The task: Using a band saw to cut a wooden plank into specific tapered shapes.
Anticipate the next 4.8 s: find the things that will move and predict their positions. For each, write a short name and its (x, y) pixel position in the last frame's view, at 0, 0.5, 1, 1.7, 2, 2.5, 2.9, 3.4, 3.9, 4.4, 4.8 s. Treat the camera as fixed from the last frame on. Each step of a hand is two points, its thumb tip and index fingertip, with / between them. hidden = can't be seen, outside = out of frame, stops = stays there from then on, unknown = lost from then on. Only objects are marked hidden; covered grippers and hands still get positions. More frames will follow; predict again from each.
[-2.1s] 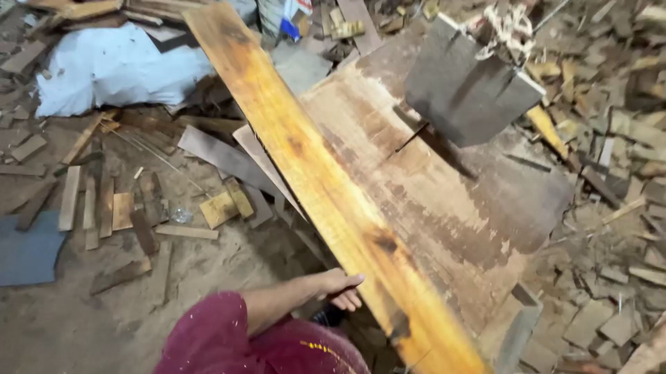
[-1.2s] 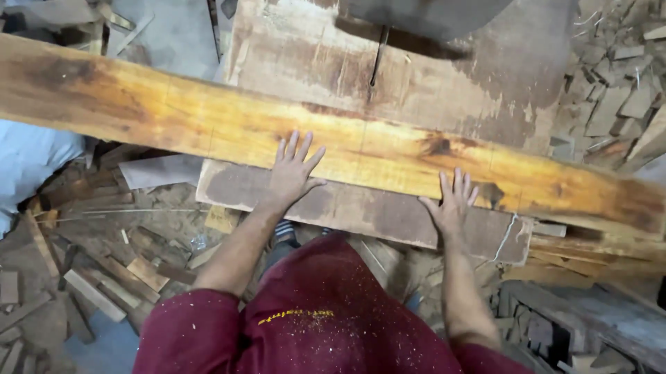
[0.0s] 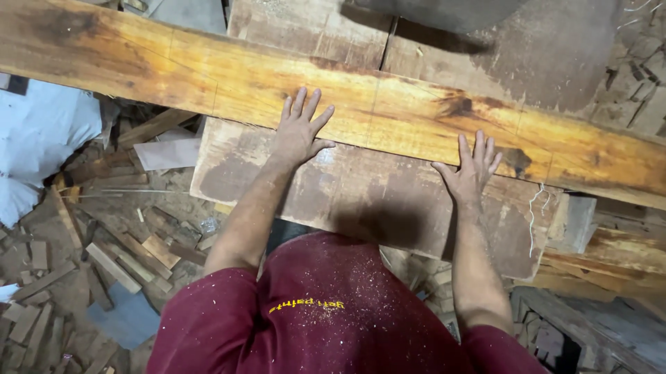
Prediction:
yellow wooden plank: (333, 99) (342, 79) (354, 58) (352, 39) (333, 61) (327, 105) (328, 97) (335, 85) (339, 74) (342, 59) (347, 45)
left hand: (335, 148)/(333, 106) (338, 126)/(338, 83) (342, 96)/(342, 51) (345, 87)/(345, 43) (336, 118)/(337, 75) (327, 156)/(326, 117) (330, 148)/(329, 108) (332, 132)/(331, 90) (336, 117)/(336, 75) (341, 101)/(340, 58) (345, 84)/(344, 40)
right hand: (432, 165)/(461, 137) (436, 145)/(467, 116) (439, 118)/(471, 87) (443, 105)/(469, 73) (446, 68)/(466, 47) (419, 150)/(445, 118) (412, 169)/(437, 131) (413, 153)/(439, 115) (417, 139)/(443, 100) (421, 123)/(447, 84) (425, 107)/(453, 67)

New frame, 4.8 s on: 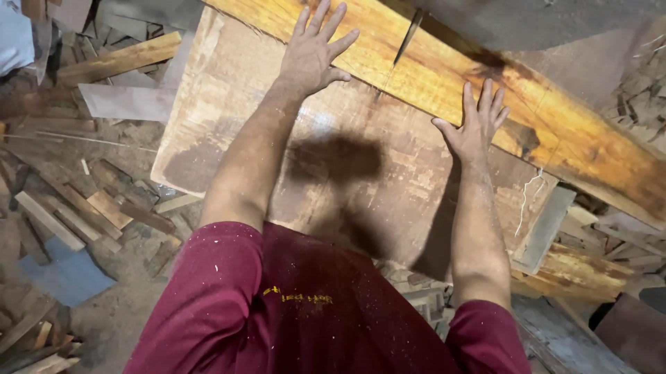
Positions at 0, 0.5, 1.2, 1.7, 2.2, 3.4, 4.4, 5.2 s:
yellow wooden plank: (359, 36) (369, 22) outside (135, 48) (146, 49) (170, 18) (191, 9) outside
yellow plank with dark knots and pale edge: hidden hidden (622, 123) (623, 153) stops
left hand: (349, 83)/(357, 31) (362, 53)/outside outside (302, 128)/(302, 79) (115, 59)/(92, 48) (90, 12)/outside outside outside
right hand: (430, 122)/(468, 84) (443, 95)/(481, 59) (535, 56)/(571, 42) (411, 171)/(440, 146) (272, 170)/(307, 120) (296, 129)/(331, 76) (310, 114)/(345, 59) (318, 94)/(355, 39)

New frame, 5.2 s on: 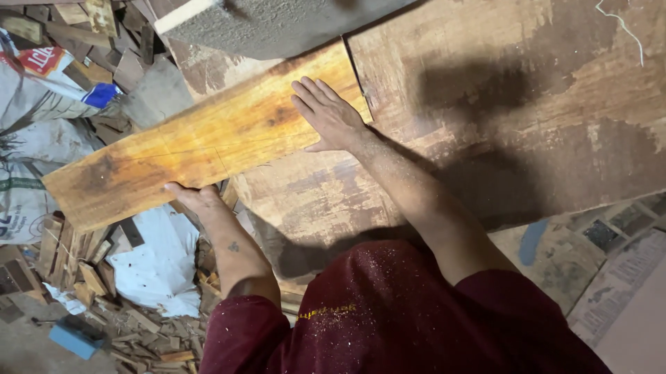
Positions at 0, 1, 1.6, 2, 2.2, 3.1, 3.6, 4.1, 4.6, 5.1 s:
yellow wooden plank: (213, 140) (209, 119) (213, 161) (296, 279) (346, 261) (479, 221) stops
yellow plank with dark knots and pale edge: outside outside outside outside outside outside (623, 218) (285, 180) (250, 196) (247, 178)
left hand: (162, 185)/(171, 165) (154, 168)/(163, 148) (171, 193)/(178, 171) (262, 280)/(268, 263) (314, 264)/(316, 251) (570, 133)/(586, 71) (428, 227)/(425, 207) (218, 236)/(217, 225) (181, 233)/(183, 214) (177, 224)/(182, 205)
right hand: (308, 152)/(296, 94) (305, 131)/(290, 69) (315, 154)/(301, 102) (416, 252)/(410, 217) (479, 217)/(481, 190) outside outside (406, 199)/(398, 199) (334, 217)/(320, 181) (326, 199)/(310, 162)

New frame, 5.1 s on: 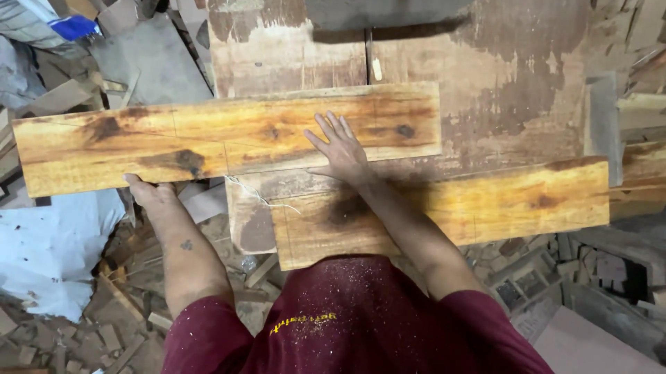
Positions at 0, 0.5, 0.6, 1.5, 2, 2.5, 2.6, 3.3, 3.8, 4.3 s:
yellow plank with dark knots and pale edge: (229, 137) (229, 137) (227, 138) (242, 125) (242, 114) (245, 98) (246, 95) (243, 76) (242, 70) (214, 52)
left hand: (120, 174)/(133, 156) (117, 179)/(129, 162) (117, 177)/(130, 163) (170, 155)/(183, 145) (167, 145)/(180, 137) (166, 131)/(178, 124) (165, 127)/(178, 120) (162, 108)/(175, 102) (161, 102)/(174, 99) (160, 83)/(173, 77)
right hand: (308, 173)/(304, 131) (306, 174)/(303, 132) (306, 173)/(303, 129) (302, 162)/(302, 117) (300, 155)/(300, 108) (299, 138)/(299, 91) (299, 134)/(299, 87) (297, 118)/(296, 69) (295, 111)/(295, 62) (297, 91)/(296, 39)

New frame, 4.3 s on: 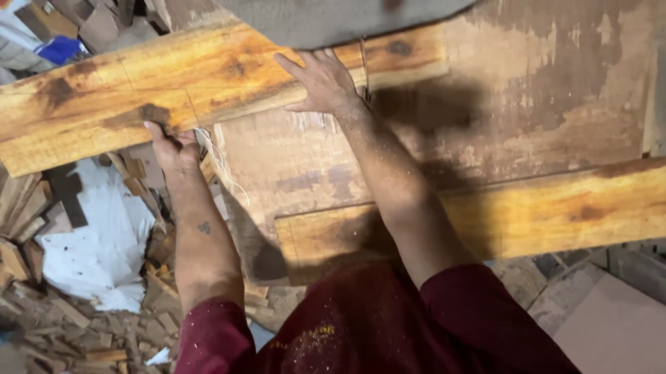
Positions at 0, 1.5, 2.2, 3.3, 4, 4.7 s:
yellow wooden plank: (479, 221) (475, 227) (467, 198) (469, 194) (500, 183) (543, 132)
yellow plank with dark knots and pale edge: (187, 88) (663, 145) outside outside outside outside
left hand: (144, 118)/(157, 106) (446, 283)/(433, 258) (333, 270)/(315, 262) (353, 263)/(329, 239) (370, 243)/(345, 216) (387, 217)/(362, 193)
right hand: (289, 112)/(278, 53) (601, 153)/(592, 134) (468, 276)/(465, 238) outside (492, 237)/(510, 198) (534, 189)/(564, 149)

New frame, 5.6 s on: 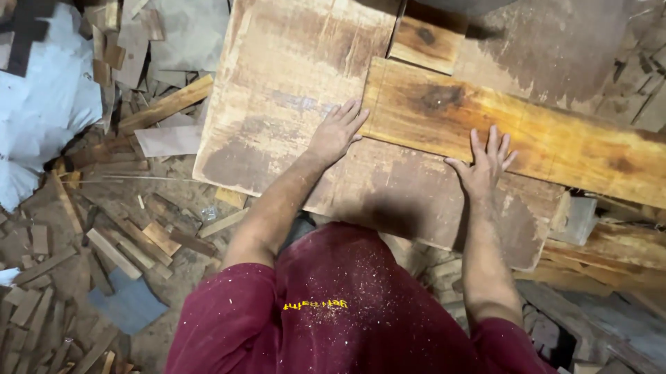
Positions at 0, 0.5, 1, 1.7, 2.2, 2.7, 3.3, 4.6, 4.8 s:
yellow wooden plank: (520, 135) (522, 124) (521, 115) (509, 95) (505, 83) (507, 75) (520, 67) (551, 62) (541, 51)
thin wood strip: hidden hidden hidden hidden hidden hidden (386, 41) (377, 41) (316, 130)
left hand: (361, 140)/(366, 110) (363, 133)/(368, 103) (364, 125)/(369, 93) (368, 109)/(372, 77) (372, 101)/(376, 68) (375, 91)/(379, 57) (376, 80)/(381, 46) (363, 48)/(364, 35) (324, 171)/(309, 145)
right hand: (445, 162)/(473, 132) (447, 156)/(475, 125) (447, 146)/(479, 116) (449, 135)/(481, 103) (451, 125)/(483, 94) (454, 114)/(487, 82) (449, 105)/(485, 70) (465, 57)/(488, 33) (540, 32)/(561, 10)

